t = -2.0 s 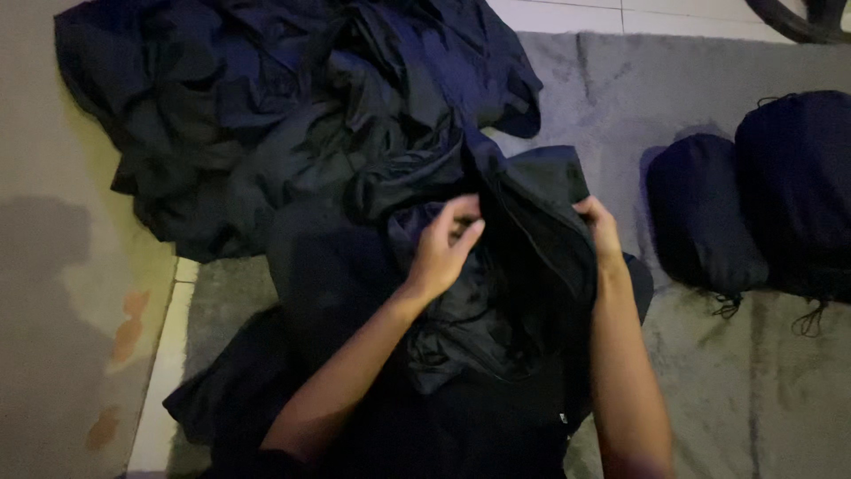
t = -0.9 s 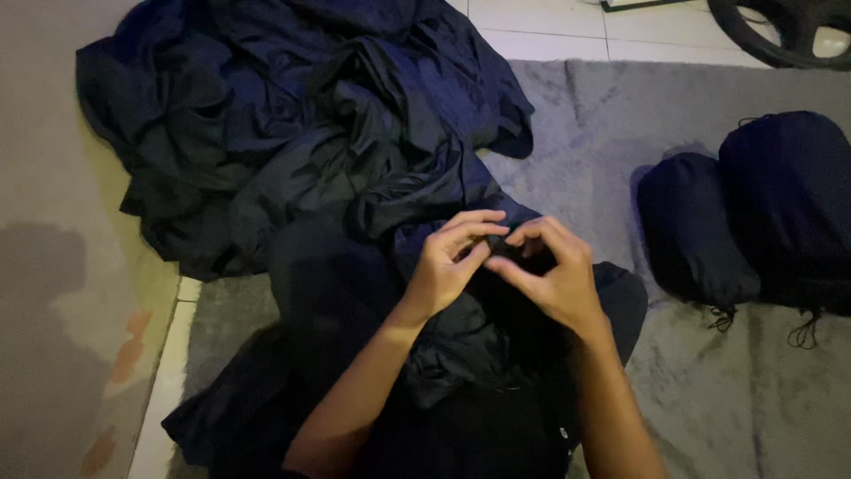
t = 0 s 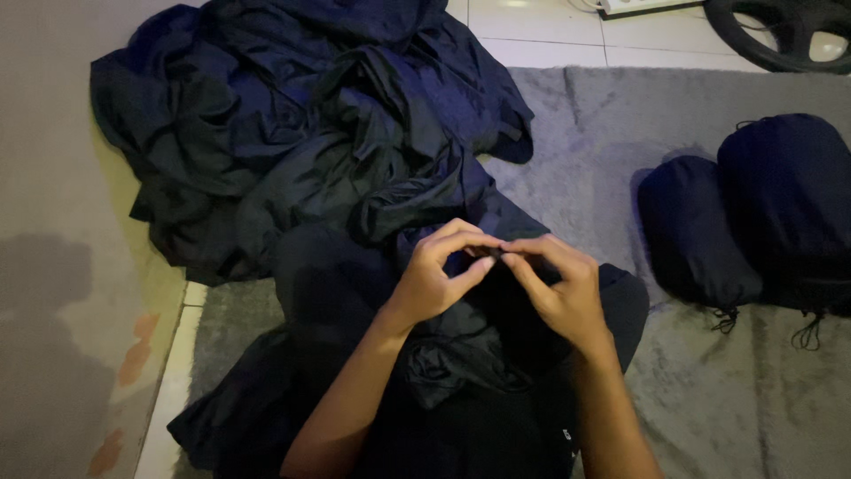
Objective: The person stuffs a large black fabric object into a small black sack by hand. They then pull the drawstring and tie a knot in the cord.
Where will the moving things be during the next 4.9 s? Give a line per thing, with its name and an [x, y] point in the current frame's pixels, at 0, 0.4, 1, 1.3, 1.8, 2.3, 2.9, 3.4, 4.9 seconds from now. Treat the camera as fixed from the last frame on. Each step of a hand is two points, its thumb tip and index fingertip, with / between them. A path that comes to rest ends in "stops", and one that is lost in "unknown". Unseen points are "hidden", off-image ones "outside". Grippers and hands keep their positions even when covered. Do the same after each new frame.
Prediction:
large black fabric cover: [366, 170] [368, 169] [369, 168] [368, 168] [362, 156] [364, 150] [368, 140] stops
left hand: [497, 267]/[503, 250] [502, 267]/[510, 258] [464, 225]/[446, 230] [504, 217]/[483, 251] [522, 214]/[493, 244] [504, 116]/[495, 154] [571, 128]/[551, 152] [516, 150]/[495, 170] [479, 204]/[476, 214]
right hand: [507, 262]/[506, 254] [522, 255]/[513, 245] [532, 250]/[529, 238] [512, 247]/[516, 230] [518, 247]/[521, 241] [521, 240]/[525, 238] [553, 190]/[554, 188] [547, 236]/[543, 230] [603, 223]/[633, 201]

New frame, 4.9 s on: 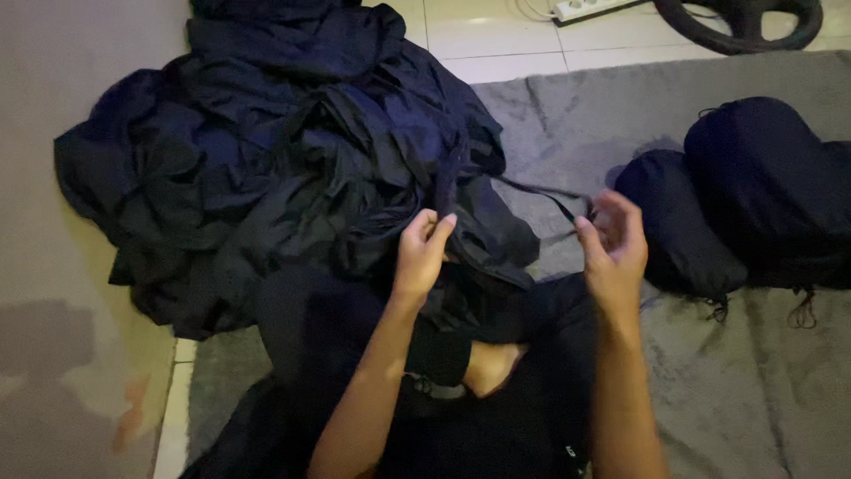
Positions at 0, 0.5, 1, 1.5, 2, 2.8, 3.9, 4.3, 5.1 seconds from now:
left hand: [451, 226]/[450, 236] [474, 263]/[466, 266] [468, 254]/[457, 259] [475, 262]/[470, 281] [477, 258]/[466, 289] [476, 259]/[463, 290] [485, 268]/[480, 297] [440, 209]/[442, 221] [493, 281]/[479, 291]
right hand: [571, 233]/[597, 207] [468, 298]/[479, 289] [470, 299]/[478, 292] [483, 291]/[484, 275] [487, 287]/[493, 270] [489, 279]/[496, 264] [503, 292]/[516, 283] [486, 305]/[496, 306] [488, 319]/[491, 304]

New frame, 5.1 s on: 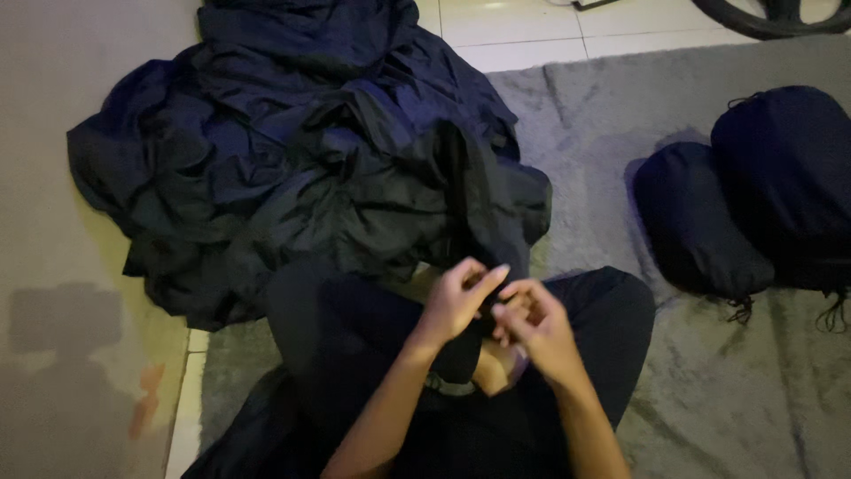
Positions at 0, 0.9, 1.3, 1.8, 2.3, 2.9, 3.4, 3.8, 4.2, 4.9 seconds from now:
large black fabric cover: [339, 170] [355, 194] [364, 198] [366, 196] [380, 193] [394, 200] [387, 216] [390, 224] [399, 225] [427, 217]
left hand: [504, 282]/[490, 292] [396, 264]/[397, 263] [390, 257]/[368, 244] [376, 250]/[373, 241] [393, 246]/[396, 251] [341, 240]/[353, 237] [384, 252]/[391, 248] [417, 277]/[417, 266] [469, 320]/[458, 300] [479, 285]/[486, 277]
right hand: [498, 321]/[502, 306] [645, 279]/[644, 270] [504, 337]/[535, 298] [548, 264]/[556, 255] [543, 218]/[568, 186] [641, 225]/[662, 234] [601, 290]/[622, 265] [414, 335]/[441, 309] [466, 317]/[462, 302] [481, 307]/[476, 297]

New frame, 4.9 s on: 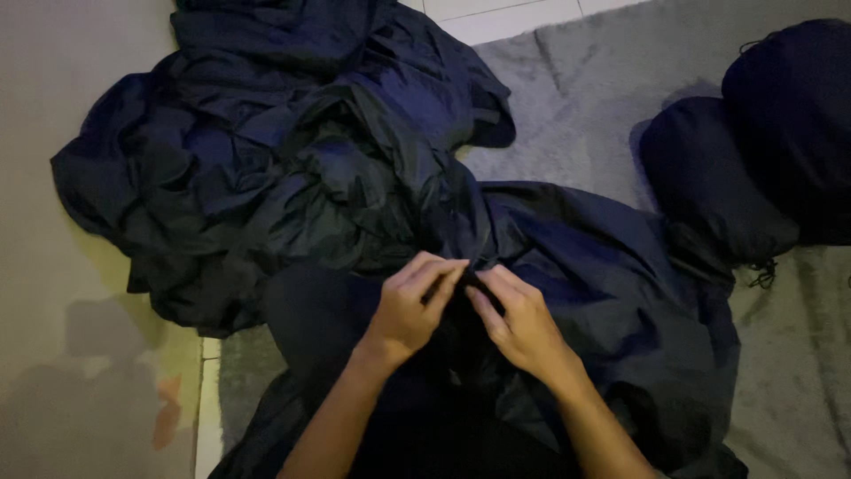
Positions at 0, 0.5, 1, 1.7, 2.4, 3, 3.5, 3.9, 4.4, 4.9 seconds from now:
large black fabric cover: [406, 213] [390, 216] [367, 213] [365, 199] [379, 206] [365, 196] [347, 200] [352, 203] [359, 197] [364, 192]
left hand: [464, 279]/[472, 270] [396, 195]/[395, 204] [428, 229]/[424, 239] [432, 215]/[427, 218] [378, 169]/[371, 174] [429, 225]/[428, 225] [406, 188]/[403, 193] [425, 205]/[428, 208] [429, 226]/[429, 214] [429, 238]/[426, 220]
right hand: [471, 301]/[466, 291] [501, 383]/[530, 382] [454, 280]/[461, 282] [438, 255]/[444, 226] [439, 331]/[443, 335] [444, 249]/[436, 227] [478, 285]/[463, 272] [441, 250]/[446, 223] [451, 251]/[457, 252] [454, 231]/[471, 207]

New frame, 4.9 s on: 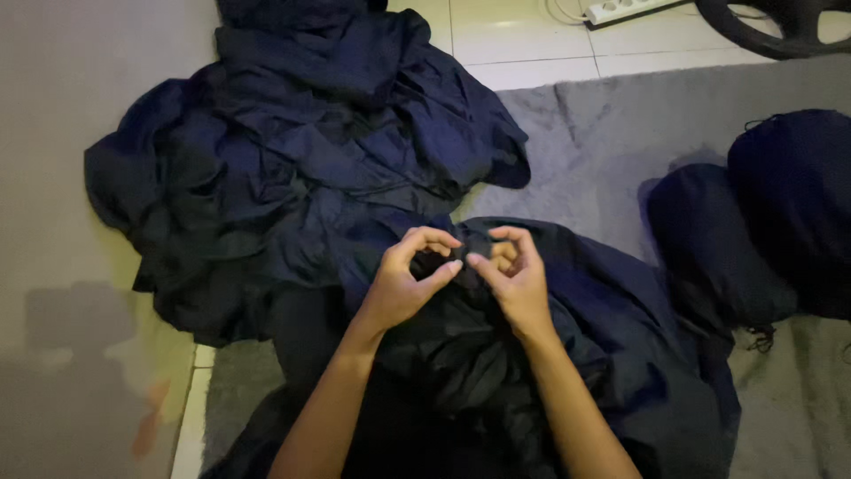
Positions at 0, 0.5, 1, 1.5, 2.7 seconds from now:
large black fabric cover: [396, 217] [400, 210] [391, 228] [390, 223] [387, 236]
left hand: [458, 269]/[457, 251] [441, 251]/[441, 229] [436, 273]/[442, 240] [454, 279]/[443, 257] [434, 291]/[430, 269]
right hand: [476, 263]/[494, 242] [479, 282]/[480, 270] [507, 300]/[501, 288] [522, 297]/[515, 285] [503, 324]/[491, 315]

